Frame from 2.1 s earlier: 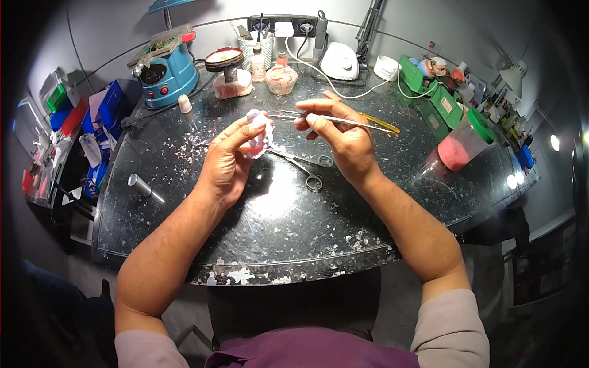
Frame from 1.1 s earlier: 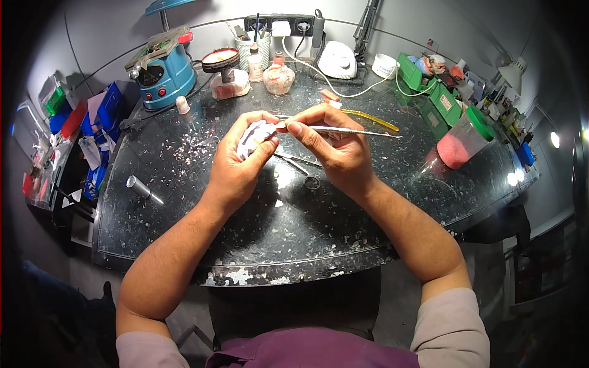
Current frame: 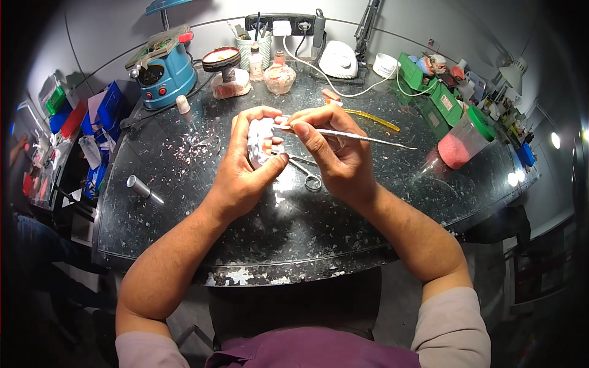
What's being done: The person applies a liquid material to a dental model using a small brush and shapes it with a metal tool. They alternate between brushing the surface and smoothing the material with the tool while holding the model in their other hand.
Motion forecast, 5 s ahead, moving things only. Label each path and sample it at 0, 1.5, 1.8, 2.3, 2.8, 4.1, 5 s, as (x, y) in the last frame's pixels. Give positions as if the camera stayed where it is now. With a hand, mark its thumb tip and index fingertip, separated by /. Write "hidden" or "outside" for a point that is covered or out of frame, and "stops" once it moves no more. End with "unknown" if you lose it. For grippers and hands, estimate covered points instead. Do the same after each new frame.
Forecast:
metal wax carving tool: (344, 135) (338, 140) (335, 144) (334, 150) (334, 153) (326, 157) (324, 158)
right hand: (299, 130)/(299, 123) (290, 139)/(288, 133) (286, 144)/(284, 139) (283, 148)/(282, 139) (283, 149)/(283, 140) (278, 158)/(280, 147) (278, 162)/(279, 152)

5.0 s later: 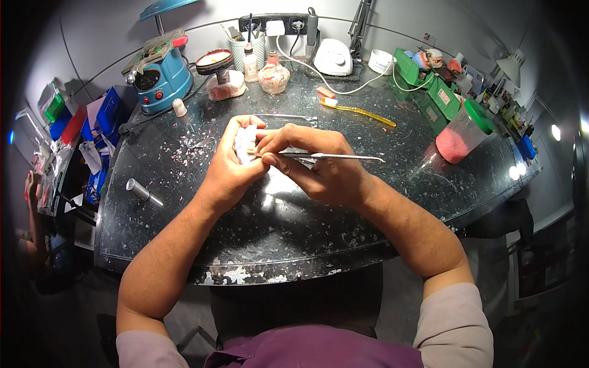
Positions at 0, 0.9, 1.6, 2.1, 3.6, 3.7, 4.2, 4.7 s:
white dental model with pink wax: (245, 144) (242, 147) (243, 158) (246, 159) (242, 162) (242, 162) (238, 157) (244, 156)
metal wax carving tool: (317, 155) (317, 152) (321, 151) (325, 147) (311, 153) (310, 152) (311, 145) (310, 146)
left hand: (273, 157)/(261, 122) (260, 169)/(265, 127) (216, 103)/(270, 144) (222, 108)/(269, 145) (235, 115)/(269, 146) (231, 114)/(276, 137) (226, 114)/(276, 134) (232, 116)/(264, 137)
right hand: (271, 161)/(272, 152) (270, 167)/(267, 155) (275, 156)/(271, 145) (277, 150)/(275, 142) (267, 166)/(262, 157) stops

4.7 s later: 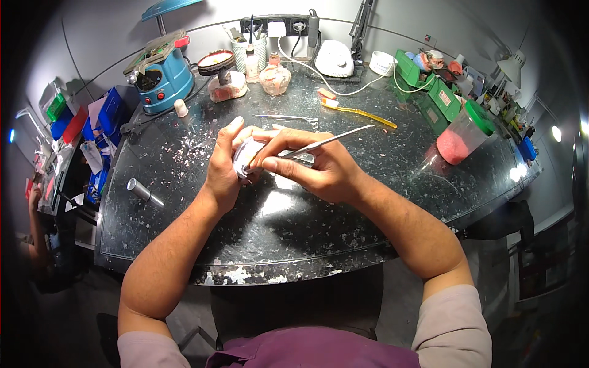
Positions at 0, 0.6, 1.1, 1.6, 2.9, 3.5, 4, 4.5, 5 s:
white dental model with pink wax: (246, 156) (244, 136) (258, 136) stops
metal wax carving tool: (311, 147) (331, 98) (327, 98) (328, 133) (327, 135) (329, 139) stops
left hand: (234, 117)/(265, 138) (230, 130)/(252, 113) (272, 149)/(251, 129) (273, 143)/(259, 127) (281, 146)/(268, 116) (282, 148)/(270, 119) (279, 147)/(268, 118) (275, 146)/(266, 115) (274, 145)/(261, 114)
right hand: (270, 165)/(262, 159) (324, 114)/(307, 112) (315, 91)/(294, 105) (289, 133)/(284, 121) (290, 139)/(284, 129) (291, 145)/(283, 135) (288, 143)/(283, 133) stops

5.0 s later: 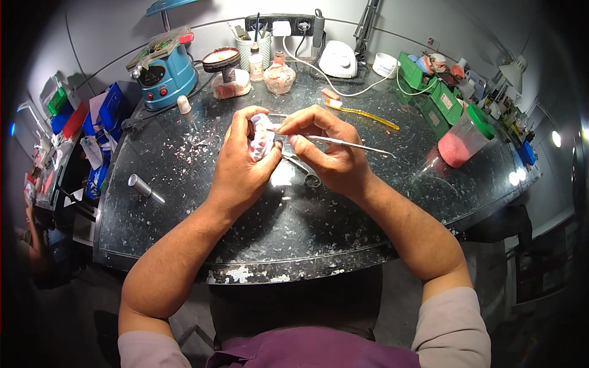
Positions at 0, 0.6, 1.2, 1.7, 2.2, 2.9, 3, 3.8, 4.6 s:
metal wax carving tool: (331, 140) (328, 143) (323, 142) (323, 143) (320, 141) (318, 151) (318, 151) (315, 137) (317, 133)
left hand: (278, 144)/(265, 112) (276, 142)/(261, 110) (271, 142)/(257, 107) (271, 140)/(257, 108) (271, 140)/(256, 109) (273, 143)/(249, 115) stops
right hand: (290, 139)/(287, 130) (287, 146)/(285, 138) (284, 148)/(278, 143) (285, 147)/(278, 141) (283, 149)/(275, 141) (278, 152)/(278, 144) (278, 153)/(278, 144) (277, 145)/(273, 144) (282, 133)/(276, 139)

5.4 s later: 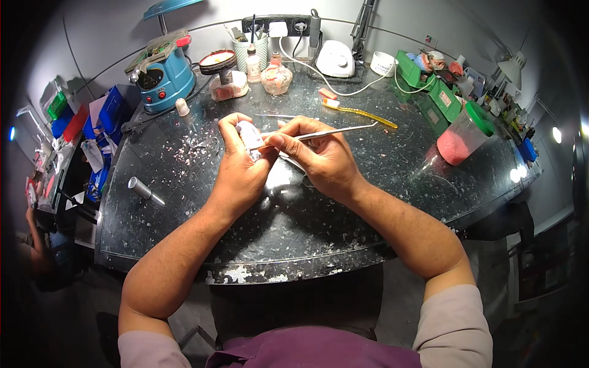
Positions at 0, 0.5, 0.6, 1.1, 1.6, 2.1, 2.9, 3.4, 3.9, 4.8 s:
left hand: (276, 140)/(250, 118) (277, 140)/(249, 118) (277, 139)/(249, 118) (276, 140)/(249, 117) (276, 138)/(250, 117) (272, 142)/(247, 117) (274, 142)/(246, 118) (274, 142)/(250, 118) (275, 145)/(255, 119) (272, 153)/(261, 125)
right hand: (276, 137)/(271, 142) (273, 139)/(269, 145) (274, 138)/(270, 145) (274, 140)/(269, 143) (278, 137)/(272, 141) (276, 142)/(269, 134) (274, 151)/(270, 139) (275, 148)/(271, 137) (278, 147)/(274, 138) (281, 142)/(277, 136)

